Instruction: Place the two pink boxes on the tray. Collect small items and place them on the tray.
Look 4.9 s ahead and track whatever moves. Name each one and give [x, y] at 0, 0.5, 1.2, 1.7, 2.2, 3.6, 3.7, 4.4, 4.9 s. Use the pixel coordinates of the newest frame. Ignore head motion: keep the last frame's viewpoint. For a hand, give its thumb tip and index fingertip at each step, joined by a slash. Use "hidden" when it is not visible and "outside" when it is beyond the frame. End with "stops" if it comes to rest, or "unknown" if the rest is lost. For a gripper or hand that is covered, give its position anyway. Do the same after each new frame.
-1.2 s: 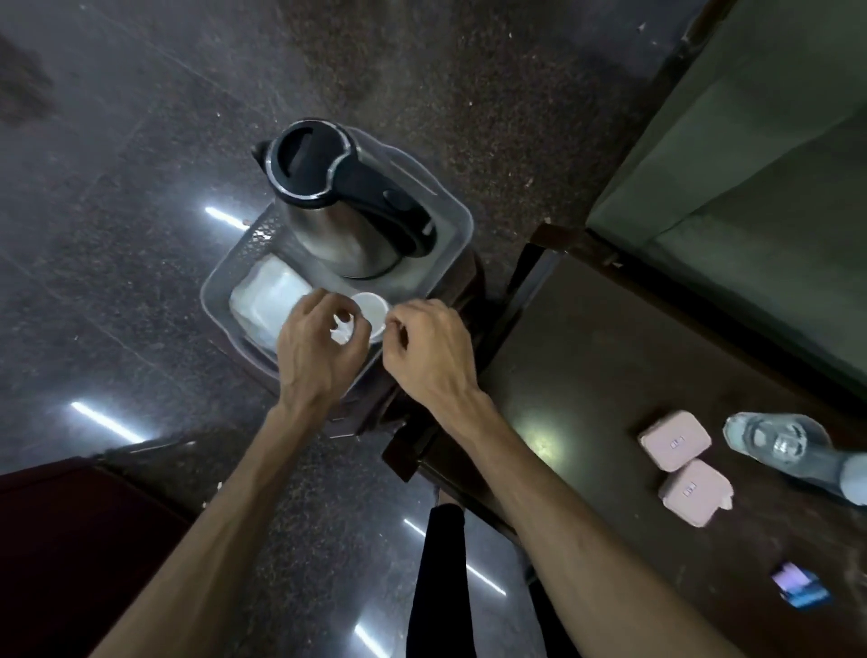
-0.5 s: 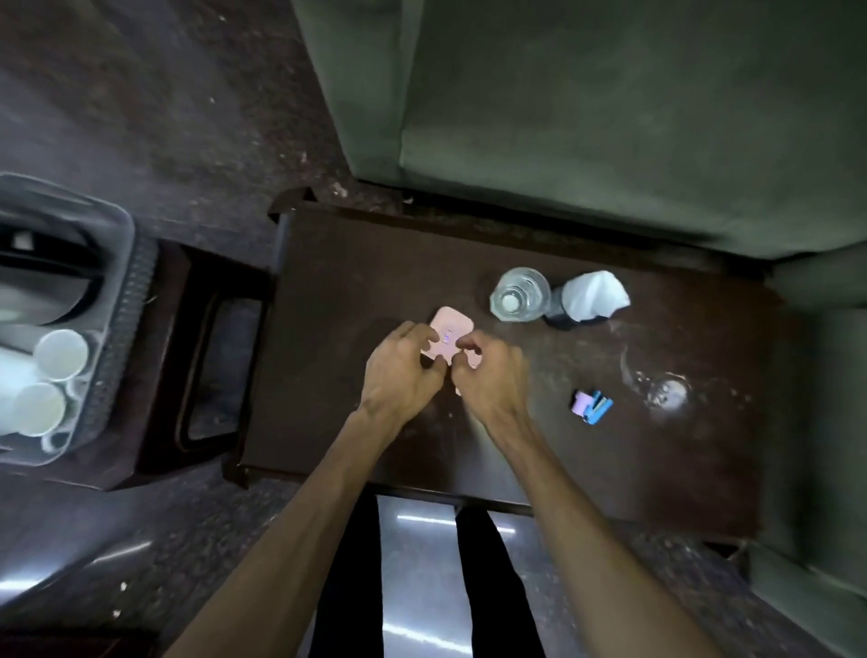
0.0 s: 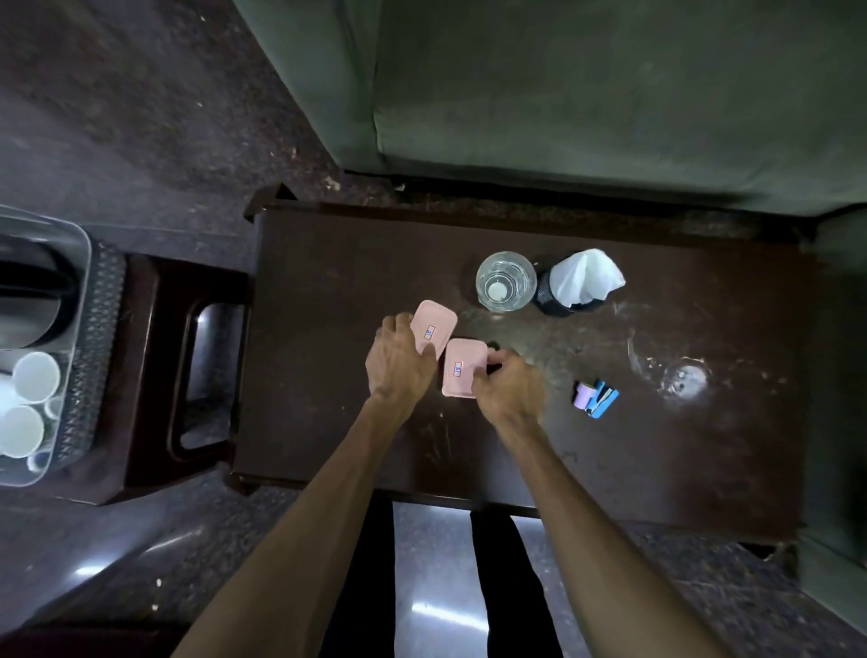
pink box: [432, 327] [388, 329] outside outside outside outside stops
pink box: [463, 368] [433, 349] outside outside outside outside stops
small cream and orange item: hidden hidden [500, 323] [500, 323] [500, 323] [500, 323] [500, 323] [500, 323] [477, 337]
small purple item: [584, 395] [584, 395] [584, 395] [584, 395] [584, 395] [584, 395] [584, 395] [587, 396] [554, 398]
left hand: [426, 345]/[407, 320] [361, 346]/[368, 330] outside outside outside [284, 339]/[281, 333] [343, 340]/[340, 330] [507, 357]/[511, 319] [492, 351]/[485, 345]
right hand: [476, 367]/[486, 358] [458, 355]/[462, 349] [13, 346]/[33, 346] outside outside [317, 331]/[317, 329] [378, 329]/[377, 327] [598, 404]/[608, 382] [552, 406]/[557, 388]

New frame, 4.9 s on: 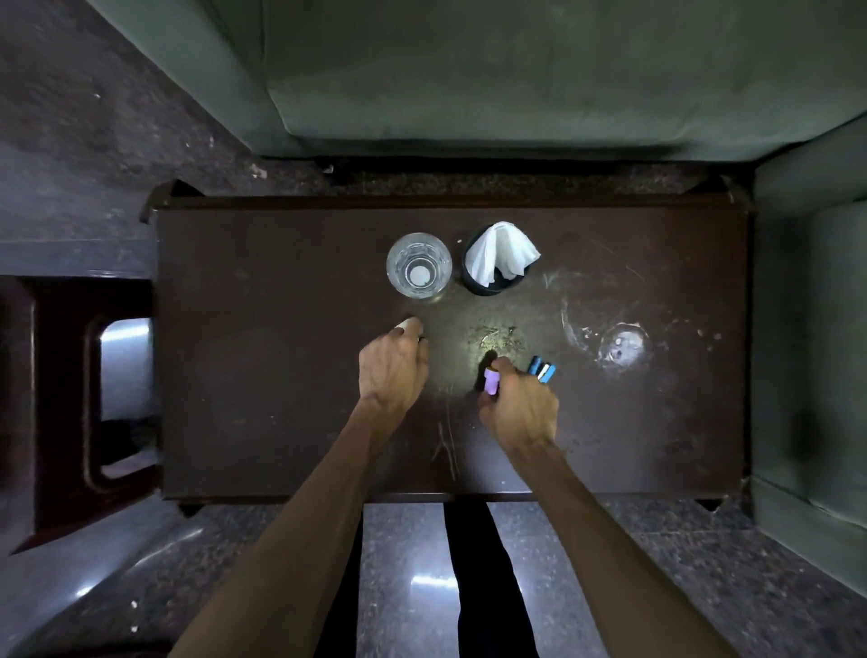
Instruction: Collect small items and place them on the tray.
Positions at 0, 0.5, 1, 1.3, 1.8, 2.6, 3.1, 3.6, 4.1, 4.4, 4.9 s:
small cream and orange item: [404, 327] [379, 353] [127, 357] outside outside outside stops
small purple item: [492, 381] [416, 356] [168, 350] outside outside outside stops
small blue stapler: [542, 370] [542, 370] [542, 370] [542, 370] [542, 370] [542, 370] [542, 370] [542, 373] [488, 366] [371, 354] [70, 361]
left hand: [420, 340]/[414, 334] [388, 356]/[370, 342] [143, 357]/[128, 342] outside outside [97, 373]/[102, 367] [434, 356]/[436, 352] [532, 385]/[526, 379] [467, 379]/[467, 366] [345, 368]/[351, 342] [17, 382]/[15, 362]
right hand: [488, 390]/[493, 371] [409, 361]/[415, 341] [156, 357]/[168, 336] outside outside [117, 361]/[116, 354] [454, 357]/[448, 351] [540, 381]/[569, 374] [478, 376]/[495, 360] [356, 370]/[367, 349] [39, 387]/[41, 354]

